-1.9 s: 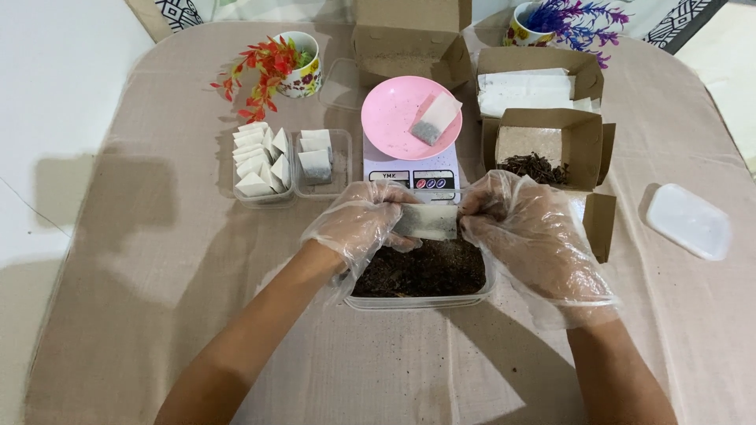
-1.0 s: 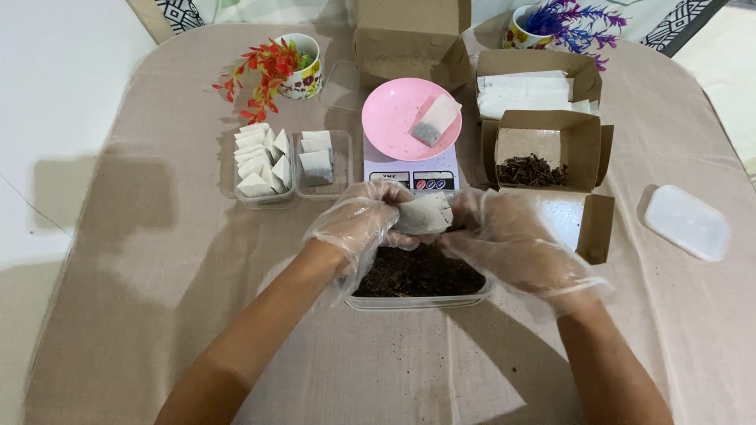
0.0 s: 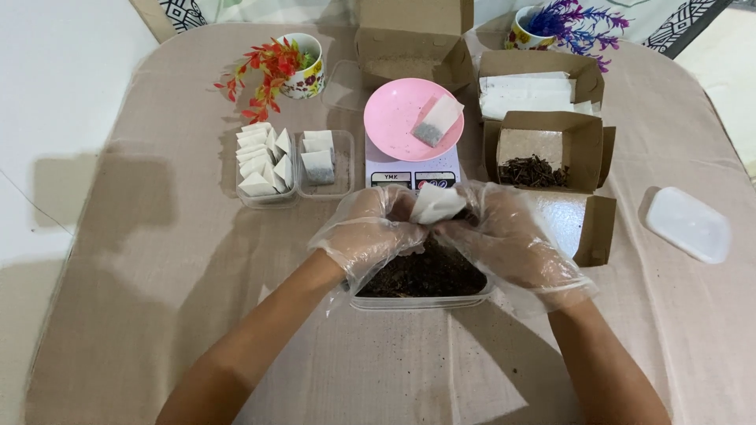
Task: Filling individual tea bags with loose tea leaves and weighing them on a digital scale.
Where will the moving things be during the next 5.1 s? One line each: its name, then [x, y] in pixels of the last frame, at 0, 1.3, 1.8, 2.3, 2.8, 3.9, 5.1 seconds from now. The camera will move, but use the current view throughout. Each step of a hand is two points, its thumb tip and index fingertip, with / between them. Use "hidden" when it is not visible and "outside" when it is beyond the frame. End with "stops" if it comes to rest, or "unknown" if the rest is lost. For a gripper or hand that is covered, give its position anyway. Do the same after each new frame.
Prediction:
filled white tea bag: [436, 207] [420, 203] [430, 189] [439, 193] [454, 186] [453, 186] [440, 154]
left hand: [421, 229]/[418, 220] [427, 190]/[418, 201] [426, 204]/[404, 192] [417, 204]/[405, 192] [420, 212]/[407, 205] [429, 201]/[409, 217] [398, 172]/[416, 156]
right hand: [436, 230]/[432, 208] [441, 233]/[421, 223] [428, 210]/[430, 198] [438, 208]/[445, 191] [439, 209]/[448, 183] [523, 177]/[478, 168] [441, 185]/[438, 180]

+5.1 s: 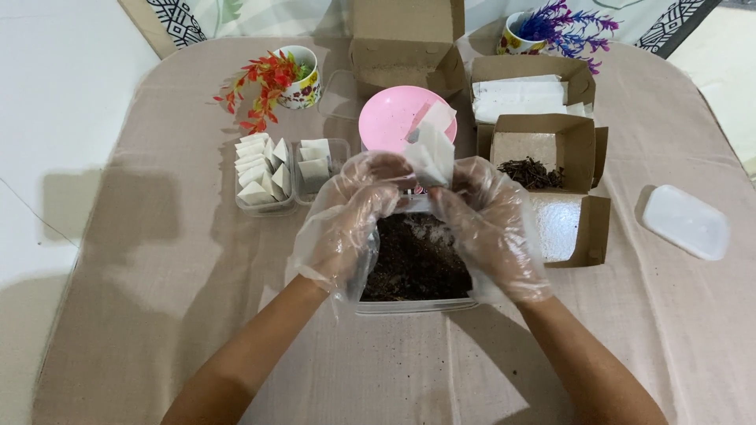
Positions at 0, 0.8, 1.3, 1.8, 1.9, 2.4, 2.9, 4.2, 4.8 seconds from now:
filled white tea bag: [430, 159] [416, 206] [420, 200] [421, 194] [420, 195] [421, 194] [407, 193] [418, 212] [411, 207]
left hand: [388, 178]/[407, 162] [414, 204]/[413, 190] [364, 189]/[398, 177] [367, 175]/[395, 170] [372, 177]/[397, 173] [398, 184]/[406, 191] [397, 189]/[396, 186] [409, 199]/[402, 198] [410, 186]/[395, 203]
right hand: [432, 190]/[429, 185] [415, 208]/[416, 193] [405, 230]/[408, 209] [396, 220]/[400, 207] [396, 219]/[400, 207] [422, 224]/[416, 221] [428, 232]/[417, 230] [419, 240]/[411, 235] [429, 235]/[423, 231]

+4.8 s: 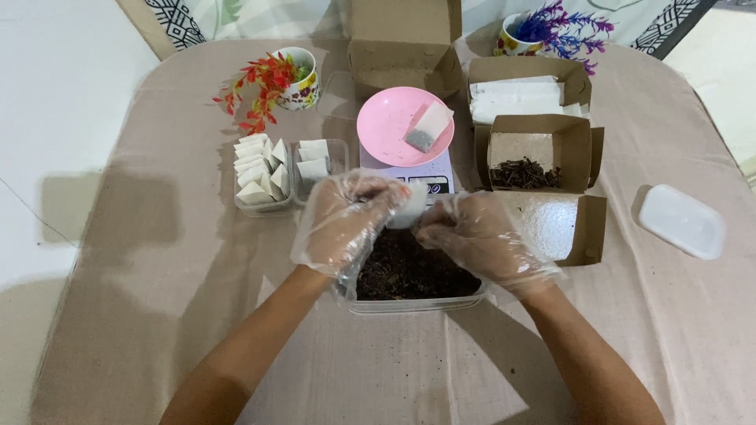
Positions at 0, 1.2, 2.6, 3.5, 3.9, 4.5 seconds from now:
filled white tea bag: [409, 205] [438, 151] [375, 105] stops
filled white tea bag: [429, 126] [429, 126] [432, 129] [418, 103] [411, 103] [411, 103]
left hand: [407, 184]/[392, 201] [416, 236]/[414, 239] [414, 253]/[384, 253] [413, 240]/[380, 248] [406, 217]/[404, 225] [424, 212]/[421, 204]
right hand: [427, 233]/[421, 229] [454, 141]/[448, 133] [448, 111]/[447, 104] [435, 75]/[436, 76] [425, 102]/[407, 91] [429, 207]/[426, 215]

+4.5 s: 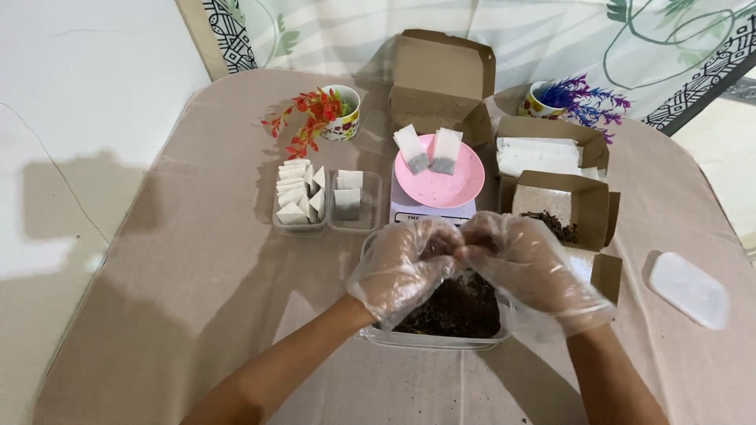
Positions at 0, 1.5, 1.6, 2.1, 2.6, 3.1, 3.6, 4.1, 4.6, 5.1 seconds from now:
left hand: [462, 255]/[459, 247] [440, 240]/[445, 251] [440, 233]/[443, 237] [451, 264]/[459, 261] [467, 257]/[458, 237] [460, 260]/[463, 247] [463, 251]/[468, 263] [473, 269]/[474, 268] [492, 288]/[483, 281] [452, 300]/[471, 294]
right hand: [463, 251]/[459, 258] [456, 242]/[452, 246] [461, 205]/[449, 218] [516, 200]/[441, 181] [509, 246]/[467, 186] [555, 258]/[468, 203] [547, 263]/[468, 204] [549, 278]/[468, 211] [541, 195]/[495, 159] [510, 203]/[503, 160]

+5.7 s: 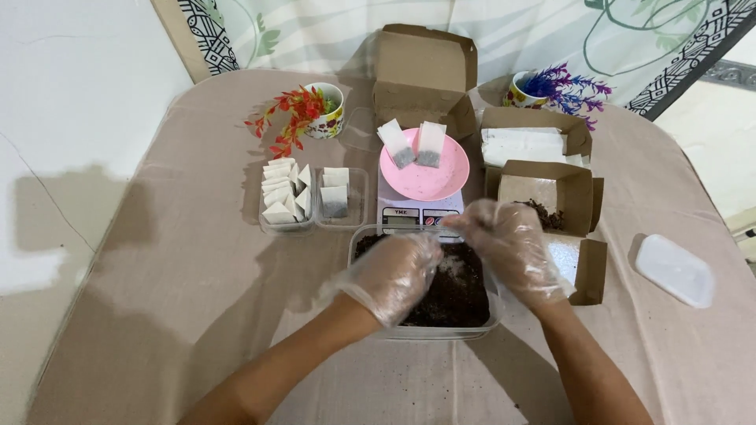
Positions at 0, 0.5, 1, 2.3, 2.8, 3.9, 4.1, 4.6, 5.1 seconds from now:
left hand: [437, 260]/[420, 282] [411, 256]/[416, 267] [427, 237]/[418, 258] [414, 241]/[430, 221] [412, 233]/[426, 206] [416, 235]/[429, 224] [417, 237]/[429, 225] [414, 234]/[424, 213] [417, 236]/[429, 221]
right hand: [461, 221]/[452, 224] [444, 251]/[456, 269] [533, 174]/[433, 187] [506, 144]/[520, 135] [513, 151]/[519, 144] [527, 134]/[523, 129] [516, 142]/[520, 137] [505, 159]/[516, 141] [513, 148]/[520, 140]

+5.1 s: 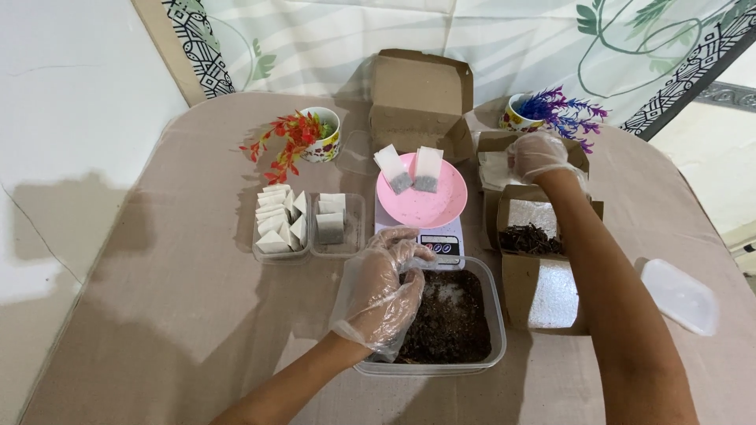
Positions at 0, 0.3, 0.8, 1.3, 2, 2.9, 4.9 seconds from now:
long empty white tea bag: [500, 166] [512, 161] [555, 118] [483, 224] [429, 227] [426, 222] [454, 239]
left hand: [418, 270]/[431, 255] [420, 266]/[430, 252] [428, 263]/[431, 257] [437, 263]/[433, 235] [422, 251]/[419, 258] [417, 242]/[411, 255] [441, 250]/[431, 231]
right hand: [513, 170]/[519, 161] [523, 156]/[519, 155] [570, 105]/[575, 103] [501, 197]/[502, 196] [433, 224]/[447, 227] [537, 136]/[538, 137] [448, 236]/[438, 226]

